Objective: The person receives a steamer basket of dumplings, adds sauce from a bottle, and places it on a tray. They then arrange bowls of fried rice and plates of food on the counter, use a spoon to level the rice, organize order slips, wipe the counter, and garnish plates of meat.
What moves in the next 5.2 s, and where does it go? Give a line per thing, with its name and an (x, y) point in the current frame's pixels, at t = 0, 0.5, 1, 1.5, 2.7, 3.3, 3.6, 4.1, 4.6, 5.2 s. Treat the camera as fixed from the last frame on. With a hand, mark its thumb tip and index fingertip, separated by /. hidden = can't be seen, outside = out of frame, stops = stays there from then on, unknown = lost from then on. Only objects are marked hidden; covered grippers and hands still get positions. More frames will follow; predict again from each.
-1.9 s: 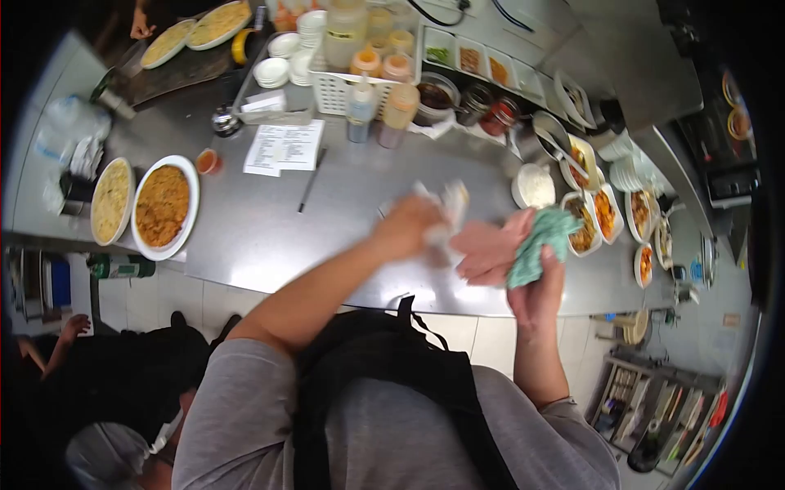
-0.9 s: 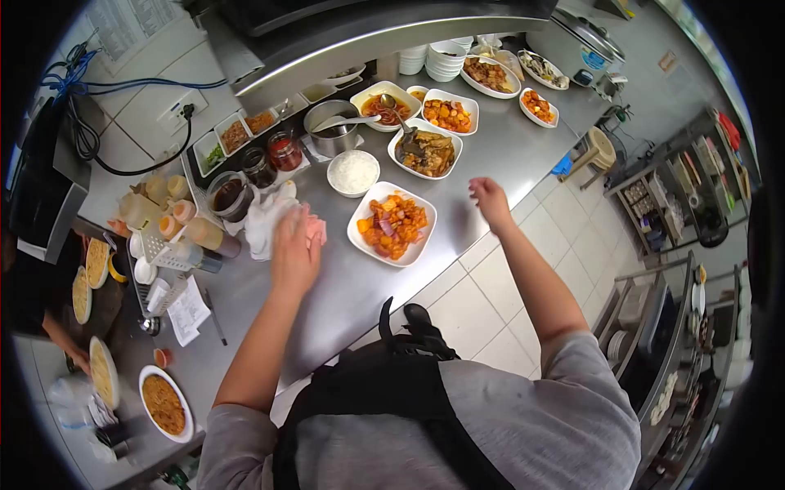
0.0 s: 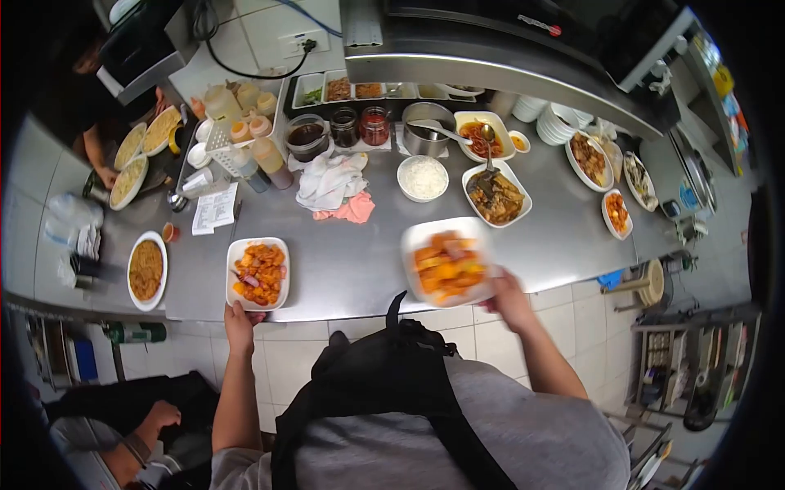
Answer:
square bowl of sweet and sour meat with red onion: (258, 273) (242, 248) stops
square bowl of sweet and sour meat with pineapple: (449, 262) (308, 246) (308, 246) (308, 246) (298, 243) stops
square bowl of sweet and sour meat: (617, 213) (617, 213) (616, 212) (583, 227) (374, 242) stops
metal garnish spoon: hidden hidden hidden hidden hidden (379, 88) (384, 93) (380, 231) (281, 223) (299, 157)
left hand: (236, 299)/(243, 294) (220, 283)/(226, 279) (332, 312)/(332, 312) (296, 292)/(292, 288) (268, 275)/(270, 266) (269, 274)/(272, 265) (269, 276)/(277, 266) (271, 278)/(283, 278) (254, 290)/(265, 283) (197, 274)/(199, 269)
right hand: (492, 274)/(482, 270) (405, 254)/(408, 240) (621, 228)/(615, 224) (602, 249)/(593, 240) (383, 84)/(382, 81) (387, 81)/(388, 81) (403, 98)/(402, 96) (409, 240)/(410, 235) (323, 254)/(309, 239) (376, 89)/(378, 87)

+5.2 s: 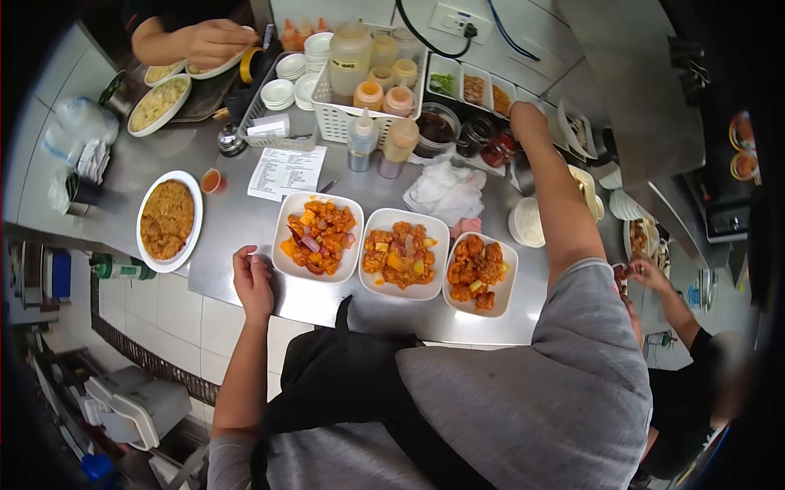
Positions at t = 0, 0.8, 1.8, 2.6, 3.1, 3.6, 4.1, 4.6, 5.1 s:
metal garnish spoon: (483, 184) (511, 108) (417, 203) (545, 101) (545, 101) hidden hidden hidden hidden
metal chili oil spoon: hidden hidden hidden (521, 143) (530, 156) (488, 281) (353, 269) (325, 240) (505, 147)
left hand: (256, 256)/(258, 249) (267, 259)/(271, 239) (265, 258)/(267, 233) (265, 256)/(261, 230) (267, 257)/(265, 232) (265, 259)/(268, 233) (266, 262)/(271, 237) (272, 255)/(276, 233) (263, 255)/(271, 244)
right hand: (521, 115)/(521, 112) (533, 135)/(525, 123) (447, 228)/(438, 215) (532, 143)/(535, 145) (548, 170)/(548, 172) (514, 303)/(513, 303) (390, 298)/(394, 295) (374, 258)/(366, 254) (508, 150)/(516, 145)

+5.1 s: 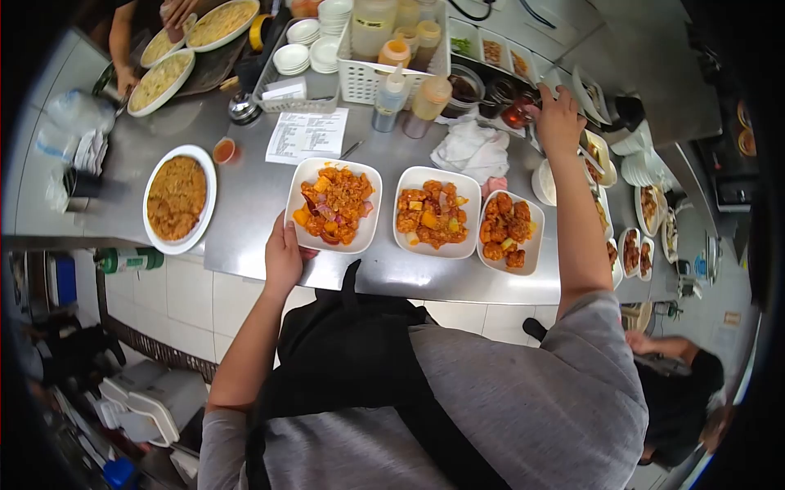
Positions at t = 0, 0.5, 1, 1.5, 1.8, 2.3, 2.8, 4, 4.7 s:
white cloth: (471, 148) (471, 148) (491, 129) (527, 123) (462, 341) (362, 331) (360, 285) (354, 223) (362, 245)
square bowl of sweet and sour meat with red onion: (334, 205) (287, 214) (276, 215) (276, 215) (276, 215) (276, 215) (276, 215) (276, 215) (289, 211)
left hand: (288, 221)/(296, 209) (241, 213)/(244, 200) (236, 212)/(232, 174) (325, 175)/(296, 72) (368, 352)/(388, 336) (349, 318)/(342, 306) (316, 267)/(319, 253) (233, 214)/(239, 209) (249, 189)/(250, 186)
right hand: (533, 111)/(540, 106) (509, 140)/(509, 134) (523, 113)/(520, 112) (731, 253)/(717, 142) (559, 341)/(586, 312) (373, 339)/(371, 328) (382, 269)/(364, 263) (348, 192)/(338, 179) (331, 211)/(328, 203)

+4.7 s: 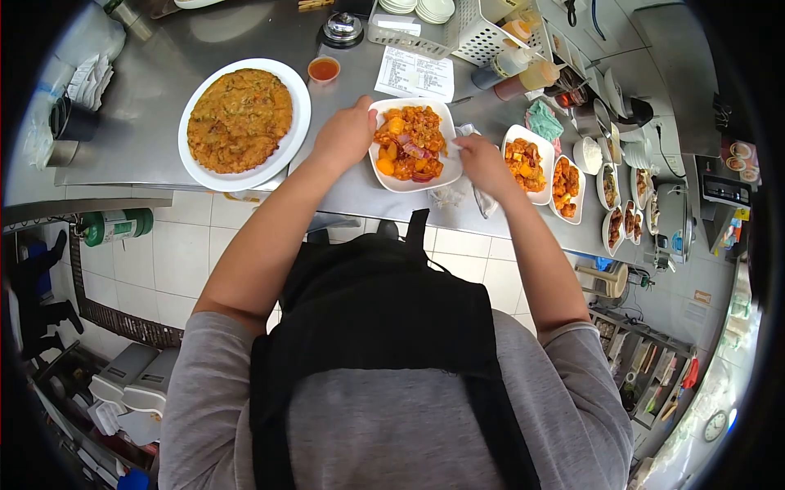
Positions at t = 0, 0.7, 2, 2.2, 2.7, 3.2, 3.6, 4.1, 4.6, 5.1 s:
white cloth: (472, 186) (444, 190) (527, 234) (525, 232) (501, 207) (496, 214) (552, 251) (570, 254) (542, 206) (467, 183)
square bowl of sweet and sour meat with red onion: (413, 145) (401, 133) (161, 41) stops
square bowl of sweet and sour meat with pineapple: (527, 164) (527, 164) (527, 167) (522, 163) (161, 137) (125, 115) stops
square bowl of sweet and sour meat: (567, 189) (567, 189) (567, 189) (567, 189) (567, 189) (567, 189) (567, 189) (564, 190) (438, 165) (404, 135)
left hand: (372, 113)/(364, 112) (373, 167)/(366, 145) (515, 130)/(507, 127) (505, 129)/(498, 130) (122, 162)/(135, 159) (93, 142)/(103, 141) (470, 116)/(469, 106) (541, 194)/(538, 183) (395, 159)/(398, 146) (368, 170)/(367, 164)
right hand: (464, 150)/(454, 143) (474, 181)/(478, 161) (565, 255)/(571, 241) (561, 247)/(566, 234) (536, 197)/(538, 178) (538, 229)/(545, 210) (586, 275)/(594, 259) (595, 270)/(604, 260) (559, 182)/(561, 168) (470, 163)/(475, 148)

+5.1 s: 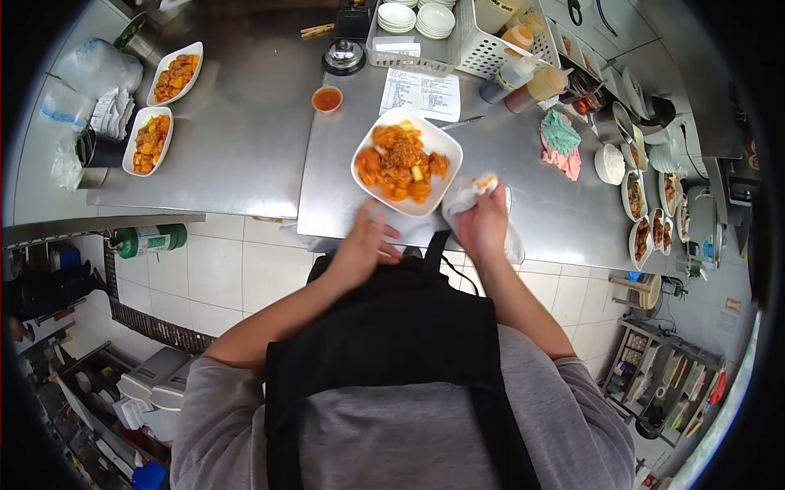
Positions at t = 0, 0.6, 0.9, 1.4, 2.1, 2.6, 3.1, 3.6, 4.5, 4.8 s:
white cloth: (472, 206) (464, 219) (467, 214) (467, 218) (469, 226) (488, 215) (472, 220) (467, 226) (463, 210) (471, 198)
square bowl of sweet and sour meat: (406, 162) (389, 161) (389, 163) (388, 163) (374, 152) (374, 152) (387, 163) (390, 165) (293, 158) (223, 105)
left hand: (369, 200)/(373, 191) (342, 135)/(349, 128) (341, 141)/(348, 132) (340, 148)/(344, 137) (475, 192)/(497, 184) (467, 178)/(480, 168) (383, 116)/(384, 112) (371, 120)/(375, 112) (240, 153)/(242, 145) (187, 126)/(190, 123)
right hand: (476, 185)/(479, 169) (444, 142)/(431, 129) (446, 155)/(434, 148) (449, 154)/(434, 146) (514, 207)/(507, 194) (545, 171)/(529, 173) (433, 153)/(418, 146) (453, 178)/(435, 167) (483, 189)/(489, 171) (442, 231)/(469, 202)

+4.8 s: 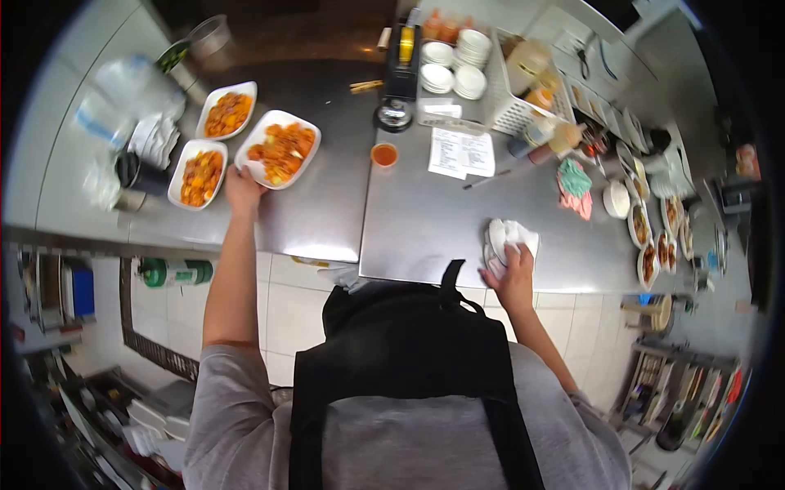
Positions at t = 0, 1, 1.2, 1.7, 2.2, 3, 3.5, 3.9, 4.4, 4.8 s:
white cloth: (508, 243) (551, 227) (549, 210) stops
square bowl of sweet and sour meat: (278, 149) (277, 115) stops
square bowl of fried chicken with greens: (648, 265) (646, 265) (642, 266) (642, 265) (545, 254) (446, 232) (452, 230) stops
square bowl of fried chicken: (664, 251) (664, 251) (664, 251) (664, 251) (663, 259) (512, 248) (508, 230) stops
metal tongs: hidden (634, 175) (634, 175) (634, 175) (634, 175) (634, 175) (634, 175) (634, 177) (634, 179) (496, 219)
left hand: (246, 165)/(246, 163) (558, 221)/(566, 195) (612, 237)/(624, 215) (630, 277)/(626, 257) (516, 270)/(502, 244) (403, 241)/(406, 199) (393, 233)/(377, 209) (421, 259)/(402, 241) (413, 243)/(392, 220) (445, 239)/(427, 189)
right hand: (485, 272)/(508, 246) (649, 288)/(649, 292) (648, 289)/(645, 283) (656, 276)/(655, 269) (663, 271)/(658, 266) (536, 274)/(530, 262) (617, 225)/(614, 218) (619, 161)/(626, 161) (637, 198)/(632, 196) (513, 227)/(515, 230)

